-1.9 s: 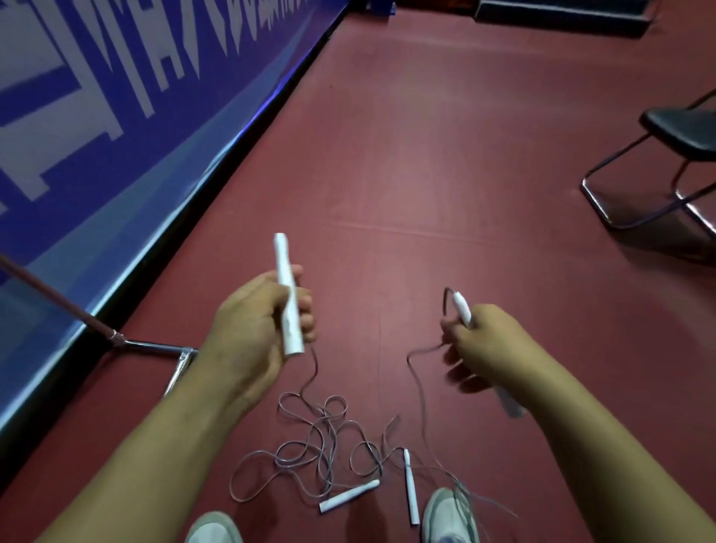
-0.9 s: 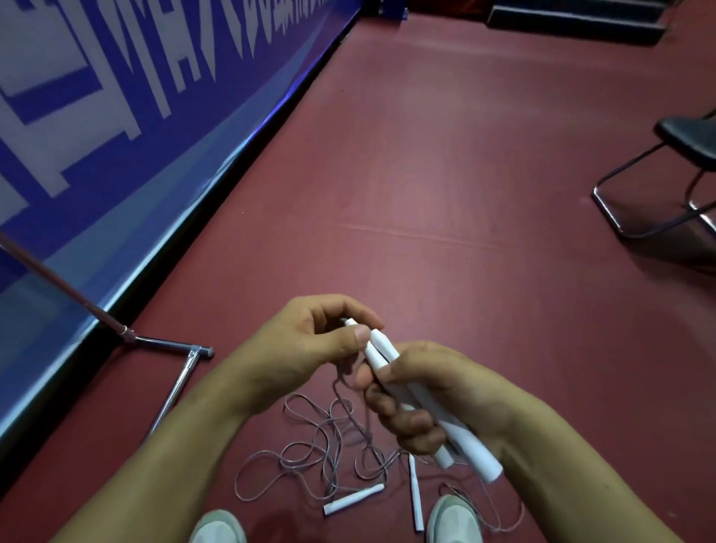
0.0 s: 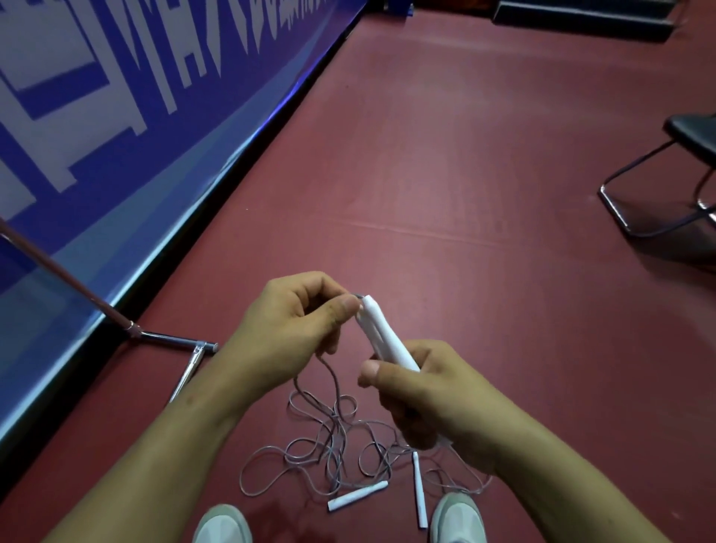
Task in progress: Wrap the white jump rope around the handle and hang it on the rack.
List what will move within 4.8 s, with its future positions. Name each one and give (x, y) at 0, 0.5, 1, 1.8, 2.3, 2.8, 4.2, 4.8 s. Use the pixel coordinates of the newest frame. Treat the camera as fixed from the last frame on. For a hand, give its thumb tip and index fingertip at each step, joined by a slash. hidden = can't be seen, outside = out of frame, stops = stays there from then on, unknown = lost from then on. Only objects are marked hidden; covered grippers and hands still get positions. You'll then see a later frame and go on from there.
jump rope with white handles and gray cord: (397, 356) (404, 346) (425, 325) (454, 317) (464, 306) (486, 308) (487, 292) (500, 295)
left hand: (354, 299)/(351, 312) (334, 306)/(339, 311) (411, 359)/(407, 371) (437, 376)/(442, 361) (439, 393)/(438, 364) (445, 376)/(434, 391) (435, 384)/(440, 371) (475, 373)/(477, 376)
right hand: (362, 371)/(377, 389) (381, 359)/(399, 371) (418, 287)/(405, 325) (455, 262)/(440, 293) (437, 266)/(452, 290) (480, 252)/(481, 279) (470, 259)/(462, 289) (491, 254)/(503, 276)

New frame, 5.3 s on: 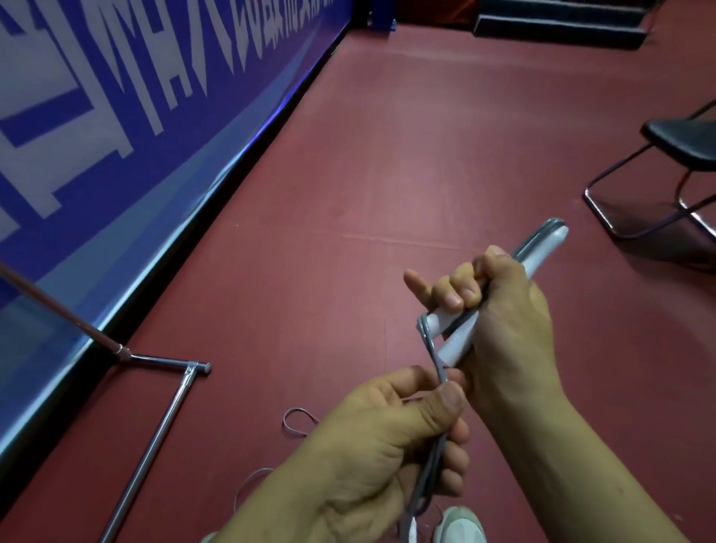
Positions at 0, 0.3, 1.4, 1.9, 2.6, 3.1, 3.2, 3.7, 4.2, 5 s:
jump rope with white handles and gray cord: (490, 296) (496, 284) (466, 292) (445, 312) (427, 339) (422, 338) (423, 335) (429, 333) (433, 319) (427, 314)
left hand: (488, 401)/(480, 392) (473, 401)/(470, 417) (454, 402)/(449, 411) (412, 382)/(410, 391) (382, 393)/(366, 406) (368, 380)/(355, 382) (363, 371)/(351, 376) (373, 375)/(359, 388) (412, 421)/(406, 416) (396, 384)/(382, 394)
right hand: (480, 247)/(481, 277) (480, 246)/(476, 280) (463, 241)/(464, 267) (433, 265)/(437, 285) (391, 314)/(397, 335) (396, 307)/(395, 348) (396, 309)/(392, 350) (412, 295)/(391, 341) (423, 290)/(386, 320) (403, 280)/(407, 300)

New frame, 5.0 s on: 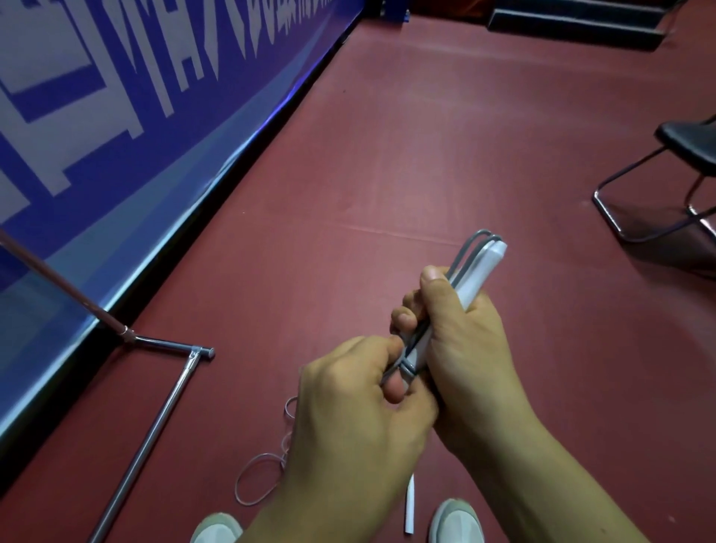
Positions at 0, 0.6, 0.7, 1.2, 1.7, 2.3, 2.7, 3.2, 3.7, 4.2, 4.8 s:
jump rope with white handles and gray cord: (447, 305) (440, 305) (439, 304) (441, 316) (419, 337) (414, 321) (438, 317) (445, 316) (431, 321) (451, 341) (419, 345)
left hand: (413, 373)/(399, 382) (421, 368)/(400, 382) (430, 363)/(414, 356) (413, 369)/(406, 374) (379, 375)/(379, 374) (371, 356)/(356, 367) (399, 358)/(401, 320) (387, 360)/(390, 319) (382, 355)/(382, 321) (382, 391)/(392, 354) (370, 378)/(370, 372)
right hand: (423, 270)/(426, 290) (419, 265)/(422, 297) (410, 270)/(419, 283) (407, 295)/(386, 282) (399, 298)/(397, 314) (390, 288)/(391, 305) (449, 264)/(441, 279) (465, 264)/(446, 291) (415, 285)/(416, 298) (411, 375)/(403, 355) (386, 370)/(384, 369)

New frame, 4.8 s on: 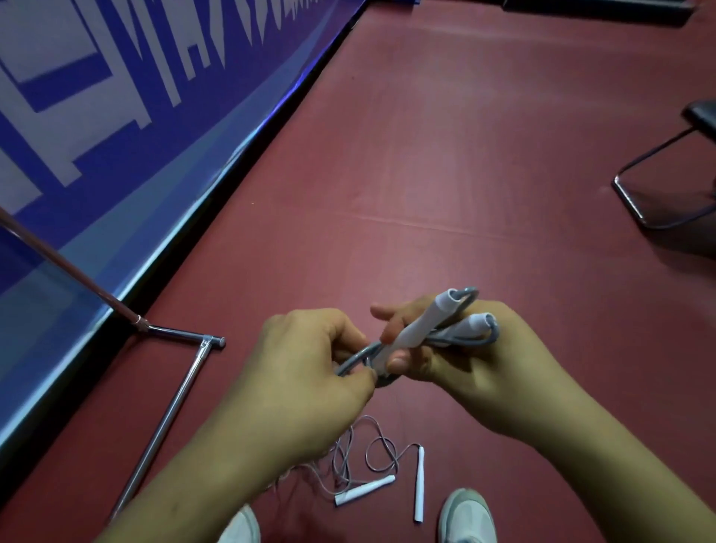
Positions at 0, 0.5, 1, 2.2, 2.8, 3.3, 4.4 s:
jump rope with white handles and gray cord: (427, 331) (440, 313) (441, 307) (425, 324) (441, 341) (430, 340) (373, 292)
left hand: (377, 365)/(376, 359) (390, 346)/(375, 345) (367, 338)/(366, 298) (398, 353)/(387, 325) (430, 378)/(453, 365) (414, 365)/(387, 409) (403, 333)/(396, 375)
right hand: (393, 356)/(390, 356) (402, 322)/(400, 318) (402, 303)/(397, 305) (411, 278)/(404, 318) (406, 323)/(386, 317) (397, 318)/(403, 330) (385, 331)/(359, 344)

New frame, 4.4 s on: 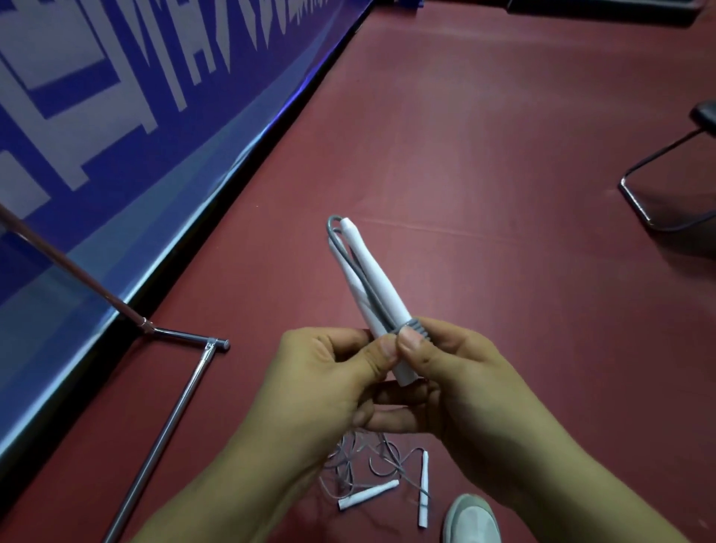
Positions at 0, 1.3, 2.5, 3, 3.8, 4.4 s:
jump rope with white handles and gray cord: (377, 298) (378, 341) (331, 423) (368, 356) (393, 310) (384, 322)
left hand: (407, 339)/(401, 381) (372, 380)/(360, 386) (385, 354)/(354, 382) unknown
right hand: (389, 336)/(364, 349) (400, 353)/(401, 360) (366, 418)/(352, 414) (411, 364)/(394, 362) (416, 319)/(410, 327) (402, 332)/(413, 325)

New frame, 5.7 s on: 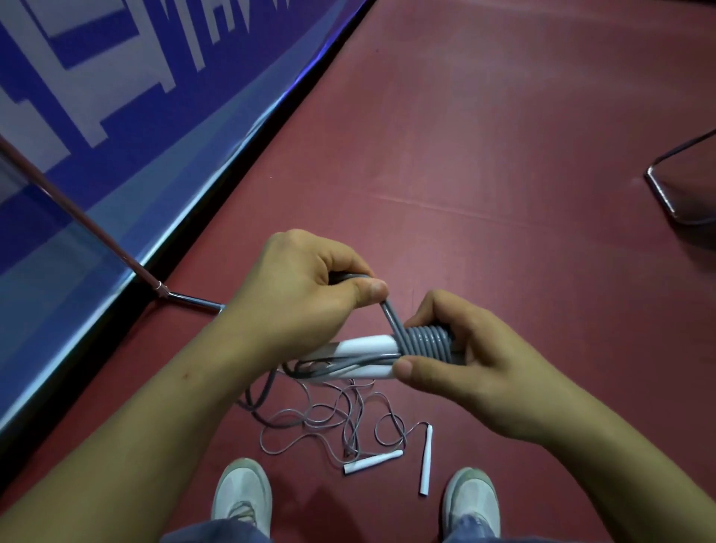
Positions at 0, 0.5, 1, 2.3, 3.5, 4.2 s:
jump rope with white handles and gray cord: (375, 355) (380, 341) (419, 295) (403, 320) (412, 385) (391, 369)
right hand: (389, 370)/(420, 350) (431, 369)/(426, 318) (456, 308)/(435, 291) (402, 350)/(411, 319) (441, 400)/(432, 393) (414, 402)/(411, 377)

